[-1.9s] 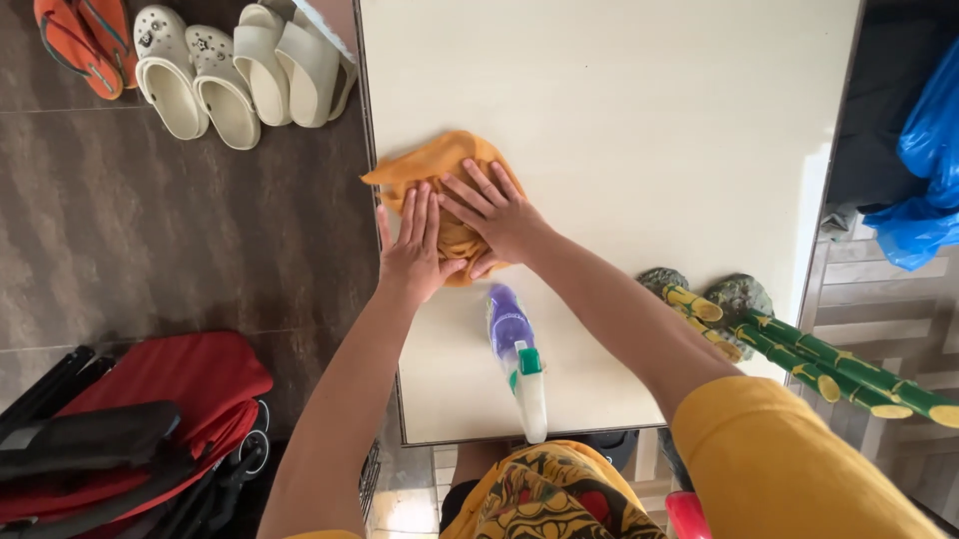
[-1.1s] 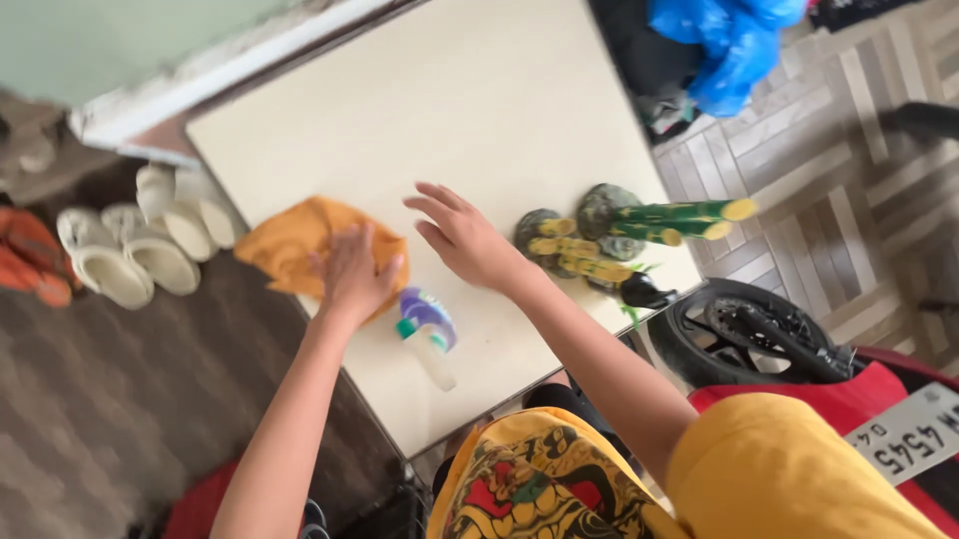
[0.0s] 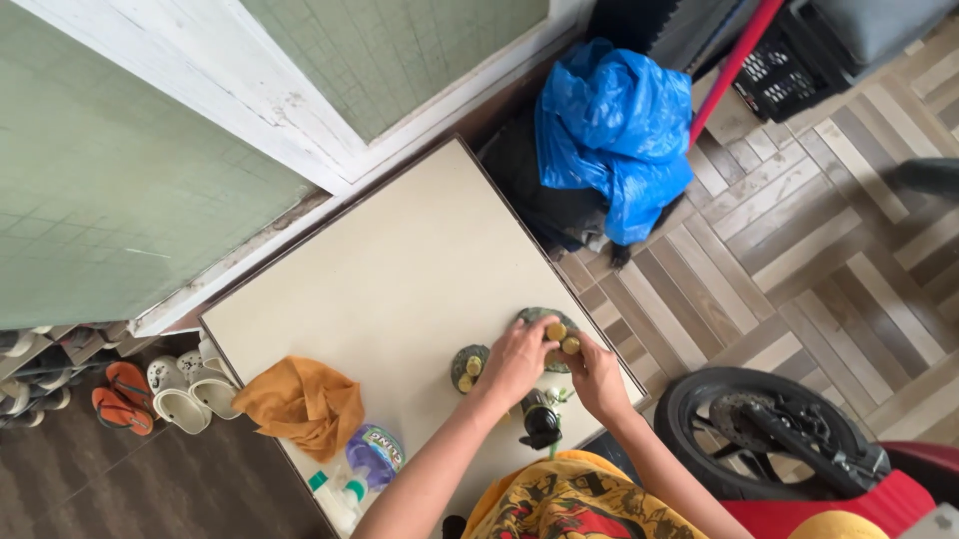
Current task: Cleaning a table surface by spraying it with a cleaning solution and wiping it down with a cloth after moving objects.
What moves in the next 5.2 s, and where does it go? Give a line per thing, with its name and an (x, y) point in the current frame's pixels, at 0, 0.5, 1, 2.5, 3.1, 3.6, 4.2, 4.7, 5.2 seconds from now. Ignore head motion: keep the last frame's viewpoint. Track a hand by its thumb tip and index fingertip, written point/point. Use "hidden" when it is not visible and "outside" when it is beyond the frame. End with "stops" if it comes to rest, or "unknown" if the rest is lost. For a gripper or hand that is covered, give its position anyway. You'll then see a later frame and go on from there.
green bamboo ornament on stone base: (548, 337) (470, 203) (445, 165) (447, 173) stops
yellow bamboo ornament on stone base: (472, 370) (472, 370) (472, 370) (478, 377) (479, 366) (418, 261) (393, 216) (405, 216) (405, 216)
left hand: (559, 343)/(559, 321) (479, 208)/(478, 185) (441, 163)/(443, 140) (484, 388)/(477, 368) (484, 393)/(483, 366) (427, 289)/(424, 273) (396, 226)/(396, 218) (416, 240)/(408, 230) (495, 387)/(502, 349)
right hand: (557, 355)/(559, 339) (484, 222)/(486, 200) (451, 178)/(454, 159) (476, 423)/(471, 392) (500, 402)/(484, 387) (439, 299)/(432, 290) (407, 239)/(403, 237) (430, 228)/(408, 213) (565, 354)/(546, 336)

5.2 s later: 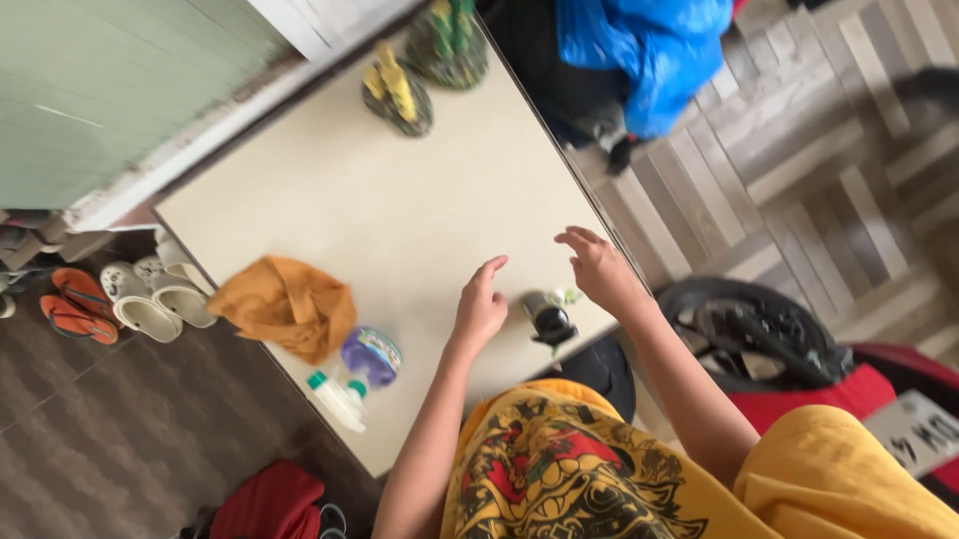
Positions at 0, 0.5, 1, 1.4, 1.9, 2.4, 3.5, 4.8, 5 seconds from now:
purple spray bottle with white and green trigger: (364, 368) (364, 368) (364, 368) (364, 368) (364, 368) (364, 368) (408, 398) (466, 497) (497, 487)
black spray bottle: (548, 319) (545, 324) (529, 309) (472, 214) (456, 98) (449, 83) hidden hidden hidden
small artificial plant in white pot: (568, 298) (568, 298) (555, 305) (514, 208) (494, 117) (482, 113) (482, 113) hidden hidden
left hand: (496, 295)/(504, 255) (557, 344)/(549, 292) (550, 319)/(530, 279) (493, 216)/(458, 186) (480, 101)/(442, 71) (471, 117)/(440, 84) (443, 407)/(394, 368) (488, 479)/(475, 454) (522, 473)/(520, 456)
right hand: (573, 261)/(554, 242) (565, 348)/(565, 278) (543, 313)/(544, 297) (506, 215)/(508, 197) (484, 128)/(481, 107) (483, 133)/(501, 85) (404, 416)/(403, 356) (453, 511)/(436, 464) (482, 502)/(467, 455)

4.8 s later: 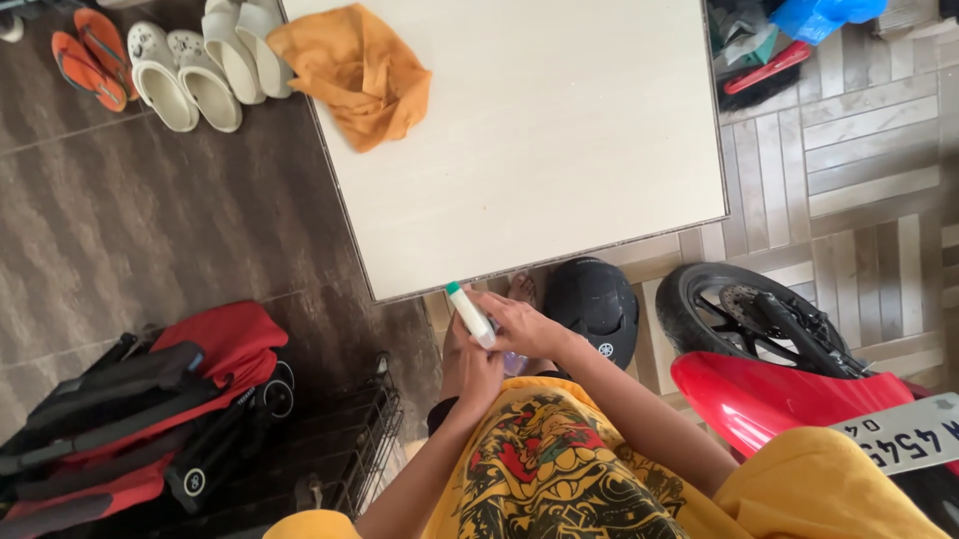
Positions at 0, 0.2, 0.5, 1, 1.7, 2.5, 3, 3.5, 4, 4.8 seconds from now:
purple spray bottle with white and green trigger: (489, 332) (517, 340) (593, 325) (613, 313) (582, 306) (625, 303) (705, 246) (662, 239) (673, 245) hidden
left hand: (500, 341)/(494, 314) (530, 354)/(533, 338) (607, 351)/(586, 290) (607, 335)/(599, 273) (555, 340)/(538, 280) (584, 343)/(587, 283) (640, 286)/(646, 272) (633, 278)/(631, 265) (660, 284)/(661, 274) (363, 93)/(347, 71)
right hand: (470, 341)/(463, 295) (496, 351)/(493, 305) (570, 336)/(587, 288) (578, 323)/(599, 277) (553, 316)/(572, 278) (588, 315)/(608, 282) (654, 270)/(685, 263) (627, 251)/(645, 251) (666, 261)/(688, 259) (391, 90)/(380, 59)

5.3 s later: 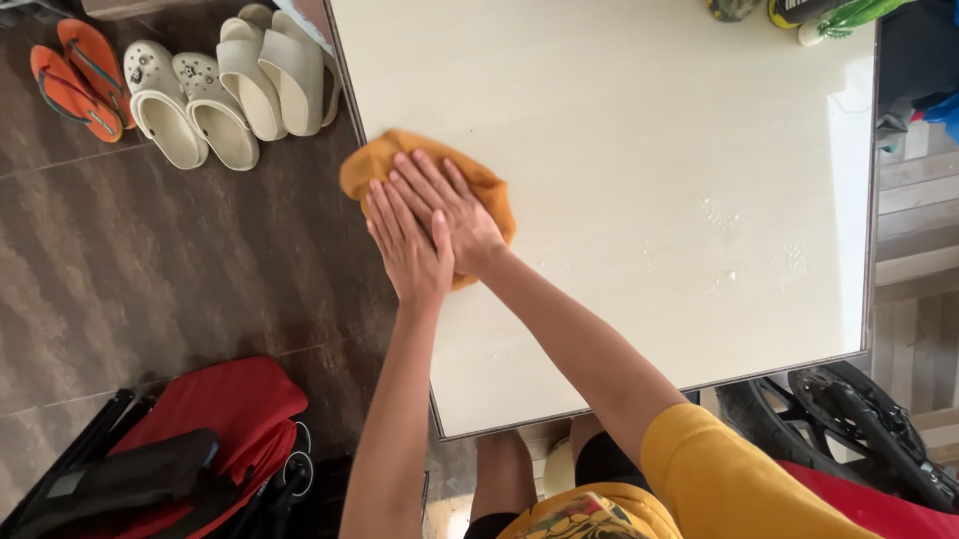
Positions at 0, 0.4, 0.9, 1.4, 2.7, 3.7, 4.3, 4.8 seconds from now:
orange cloth: (429, 198) (470, 187) (656, 143) (805, 136) (557, 218) (443, 276) (528, 264) (718, 234)
left hand: (444, 214)/(389, 185) (501, 209)/(452, 171) (690, 172)/(655, 119) (832, 168)/(825, 106) (558, 236)/(543, 198) (417, 293)/(401, 262) (532, 284)/(513, 247) (705, 256)/(709, 215)
right hand: (409, 225)/(388, 176) (475, 211)/(459, 161) (643, 177)/(656, 118) (779, 161)/(809, 110) (552, 233)/(546, 189) (408, 295)/(394, 251) (538, 284)/(528, 239) (724, 254)/(732, 209)

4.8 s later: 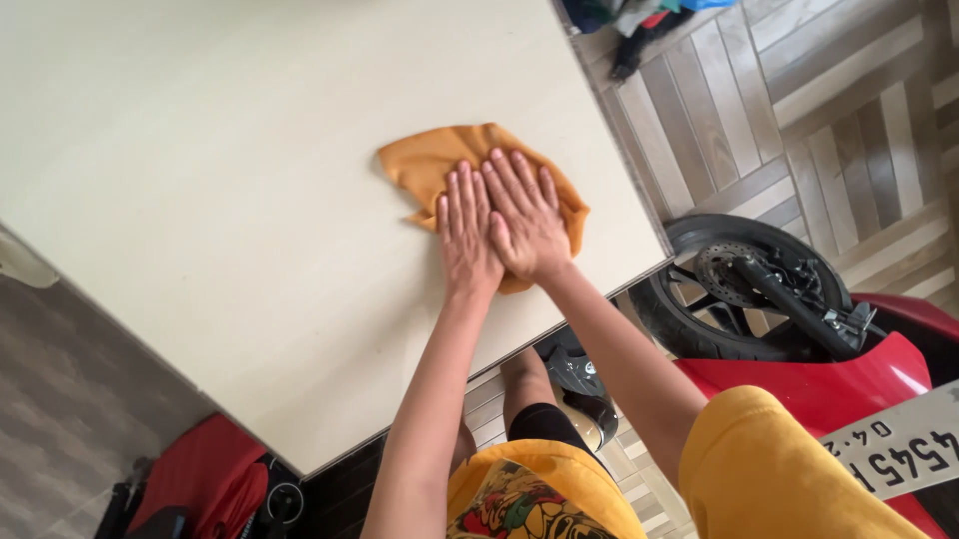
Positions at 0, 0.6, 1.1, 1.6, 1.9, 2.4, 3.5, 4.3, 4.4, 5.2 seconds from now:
orange cloth: (484, 195) (558, 154) (530, 188) (408, 263) (336, 313) (279, 363) (441, 257) (583, 174) (588, 181) (480, 271)
left hand: (492, 215)/(477, 174) (558, 176)/(552, 131) (531, 211)/(524, 168) (415, 282)/(393, 246) (351, 330)/(323, 298) (297, 377)/(266, 348) (450, 273)/(428, 236) (583, 197)/(577, 152) (591, 204)/(584, 157) (483, 291)/(471, 254)
right hand: (490, 217)/(482, 166) (555, 172)/(570, 119) (524, 210)/(541, 159) (407, 284)/(403, 232) (339, 336)/(322, 289) (281, 386)/(258, 345) (447, 281)/(432, 233) (585, 201)/(596, 149) (590, 204)/(603, 155) (476, 296)/(478, 245)

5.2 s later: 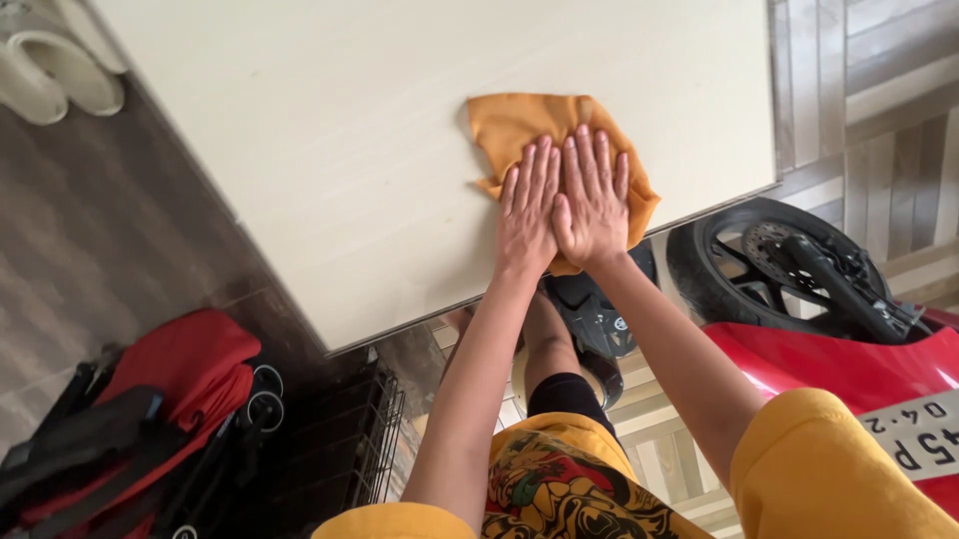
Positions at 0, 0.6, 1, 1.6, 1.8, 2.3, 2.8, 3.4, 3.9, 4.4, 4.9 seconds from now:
orange cloth: (560, 171) (370, 249) (339, 272) (398, 212) (458, 172) (624, 72) (697, 87) (563, 154) (355, 207) (322, 225) (365, 160)
left hand: (557, 195)/(555, 149) (385, 271)/(358, 233) (334, 296)/(301, 264) (407, 232)/(375, 195) (461, 194)/(437, 152) (608, 104)/(614, 47) (687, 116)/(699, 63) (559, 182)/(558, 136) (371, 233)/(343, 192) (326, 252)/(289, 219) (381, 183)/(344, 146)
right hand: (551, 196)/(566, 140) (368, 275)/(350, 227) (314, 303)/(284, 262) (404, 233)/(378, 185) (461, 195)/(444, 141) (626, 97)/(636, 34) (699, 104)/(724, 58) (549, 178)/(563, 121) (354, 235)/(333, 180) (294, 255)/(258, 209) (373, 179)/(341, 127)

